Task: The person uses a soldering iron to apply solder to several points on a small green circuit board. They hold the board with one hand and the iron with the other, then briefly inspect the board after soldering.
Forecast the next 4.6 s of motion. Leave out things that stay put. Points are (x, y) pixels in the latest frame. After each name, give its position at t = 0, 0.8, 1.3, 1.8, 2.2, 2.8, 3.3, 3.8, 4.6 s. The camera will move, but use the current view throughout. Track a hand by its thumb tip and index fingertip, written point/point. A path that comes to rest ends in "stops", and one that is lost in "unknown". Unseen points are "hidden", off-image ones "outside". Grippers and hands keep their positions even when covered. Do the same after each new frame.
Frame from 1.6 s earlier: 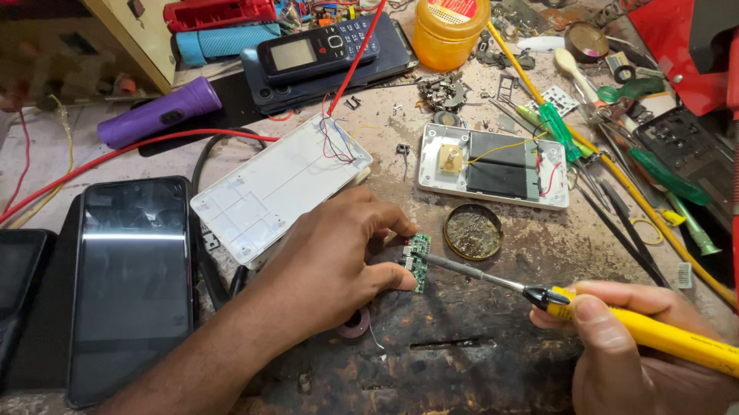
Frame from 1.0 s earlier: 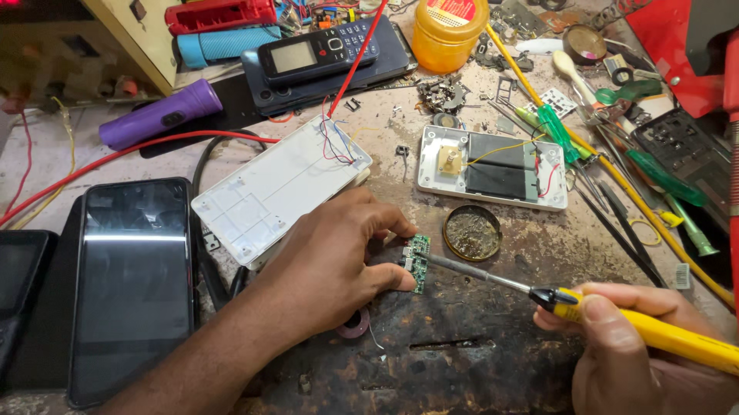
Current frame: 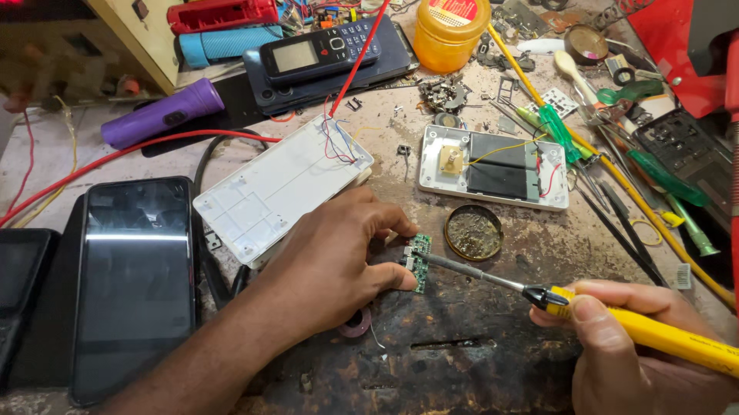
yellow soldering iron: (559, 302) (621, 309) (616, 301) (569, 294) (562, 299) stops
right hand: (595, 290)/(593, 298) (663, 306)/(654, 308) (673, 290)/(655, 295) (608, 291)/(606, 294) (599, 288)/(598, 288) (598, 290)/(599, 293) (600, 290)/(598, 299) (594, 289)/(595, 298) (593, 294)/(595, 300)

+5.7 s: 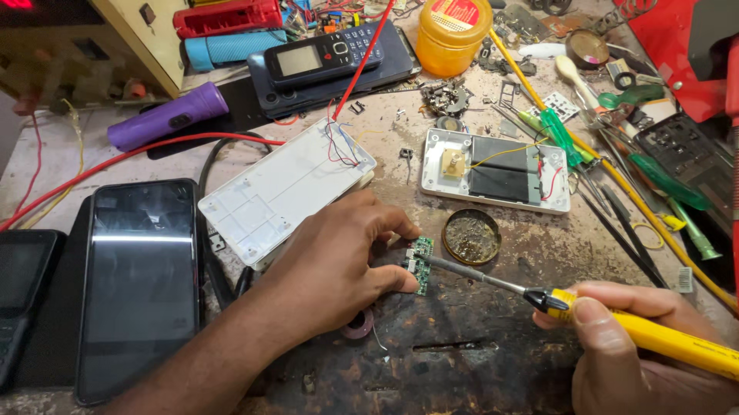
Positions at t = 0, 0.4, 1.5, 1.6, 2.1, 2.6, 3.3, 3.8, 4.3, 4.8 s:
yellow soldering iron: (560, 304) (559, 308) (558, 305) (559, 303) (558, 307) (558, 307) (560, 304) (563, 303) (610, 305) (640, 304)
small green circuit board: (420, 265) (420, 265) (420, 264) (420, 264) (420, 265) (419, 264) (420, 265) (419, 265) (419, 255) (442, 236)
left hand: (416, 293)/(415, 234) (416, 292)/(414, 234) (424, 292)/(416, 233) (423, 290)/(414, 233) (422, 292)/(416, 233) (422, 290)/(416, 232) (417, 291)/(416, 232) (417, 292)/(418, 232) (432, 293)/(420, 219) (426, 220)/(424, 225)
right hand: (594, 293)/(595, 302) (595, 293)/(596, 302) (591, 296)/(595, 301) (594, 297)/(598, 303) (587, 299)/(592, 301) (591, 302)/(600, 304) (593, 299)/(599, 306) (597, 300)/(601, 305) (657, 310)/(641, 313) (691, 313)/(671, 312)

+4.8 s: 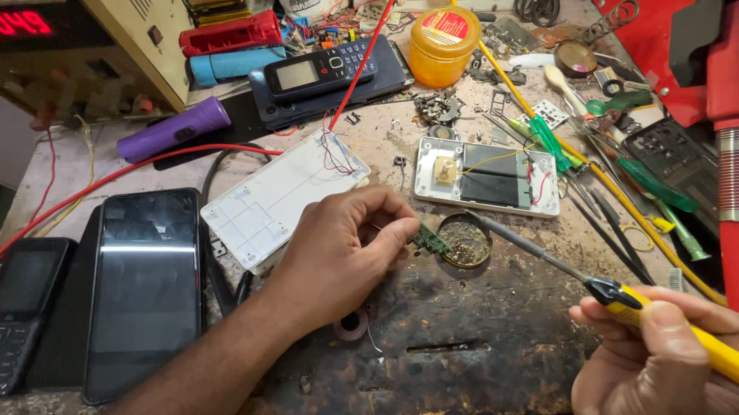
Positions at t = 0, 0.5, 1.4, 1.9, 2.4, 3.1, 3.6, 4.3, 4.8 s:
yellow soldering iron: (625, 303) (607, 333) (576, 326) (642, 322) (577, 327) (550, 316) (555, 292) (564, 286) (572, 288)
small green circuit board: (430, 240) (419, 246) (414, 242) (409, 218) (400, 265) (398, 269) (402, 258) stops
left hand: (414, 225)/(413, 230) (393, 262)/(381, 256) (393, 259)/(378, 262) (388, 230)/(378, 229) (403, 238)/(414, 224) (404, 244)/(412, 225) (398, 288)/(414, 178) (406, 292)/(420, 183) (405, 290)/(419, 188)
right hand: (672, 310)/(655, 310) (639, 308)/(612, 313) (614, 328)/(609, 324) (682, 345)/(639, 349) (614, 310)/(599, 311) (583, 318)/(592, 313) (596, 275)/(591, 281) (609, 271)/(601, 281) (619, 262)/(603, 278)

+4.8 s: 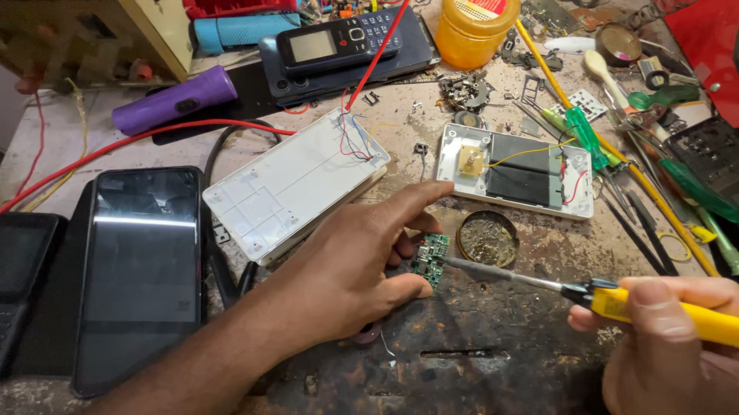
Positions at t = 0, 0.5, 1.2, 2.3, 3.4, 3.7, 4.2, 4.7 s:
yellow soldering iron: (606, 301) (597, 300) (593, 286) (591, 284) (590, 282) (593, 283) (597, 282) (593, 278)
left hand: (427, 293)/(450, 183) (432, 293)/(458, 186) (431, 294)/(456, 202) (431, 296)/(452, 200) (432, 297)/(453, 199) (430, 291)/(450, 199) (432, 286)/(456, 200) (431, 287)/(460, 196)
right hand: (667, 279)/(642, 292) (653, 283)/(641, 293) (638, 267)/(640, 277) (635, 263)/(635, 270) (622, 256)/(616, 274) (623, 254)/(621, 271) (638, 258)/(633, 273) (625, 256)/(627, 272)

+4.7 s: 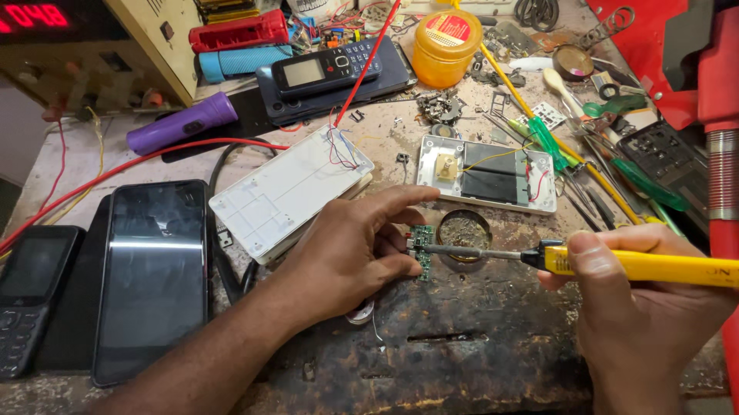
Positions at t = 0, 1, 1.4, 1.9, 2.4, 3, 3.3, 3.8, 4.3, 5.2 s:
yellow soldering iron: (557, 258) (565, 285) (555, 274) (562, 266) (550, 263) (550, 260) (560, 262) (552, 262) (560, 262) (555, 266)
right hand: (581, 237)/(585, 251) (600, 278)/(602, 292) (584, 253)/(591, 267) (586, 235)/(593, 244) (575, 241)/(588, 247) (569, 235)/(584, 243) (585, 236)/(597, 244) (576, 233)/(582, 249) (590, 236)/(600, 244) (586, 249)/(597, 254)

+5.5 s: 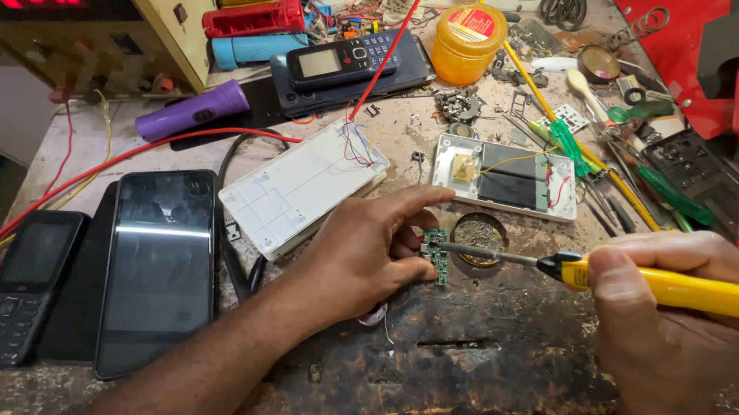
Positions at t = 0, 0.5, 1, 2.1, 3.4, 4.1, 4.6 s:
yellow soldering iron: (575, 272) (585, 268) (586, 272) (582, 279) (585, 273) (645, 275) (664, 284)
right hand: (607, 251)/(617, 265) (625, 245)/(626, 266) (618, 247)/(623, 263) (612, 259)/(613, 268) (623, 253)/(625, 259) (644, 252)/(633, 267) (691, 274)/(663, 281)

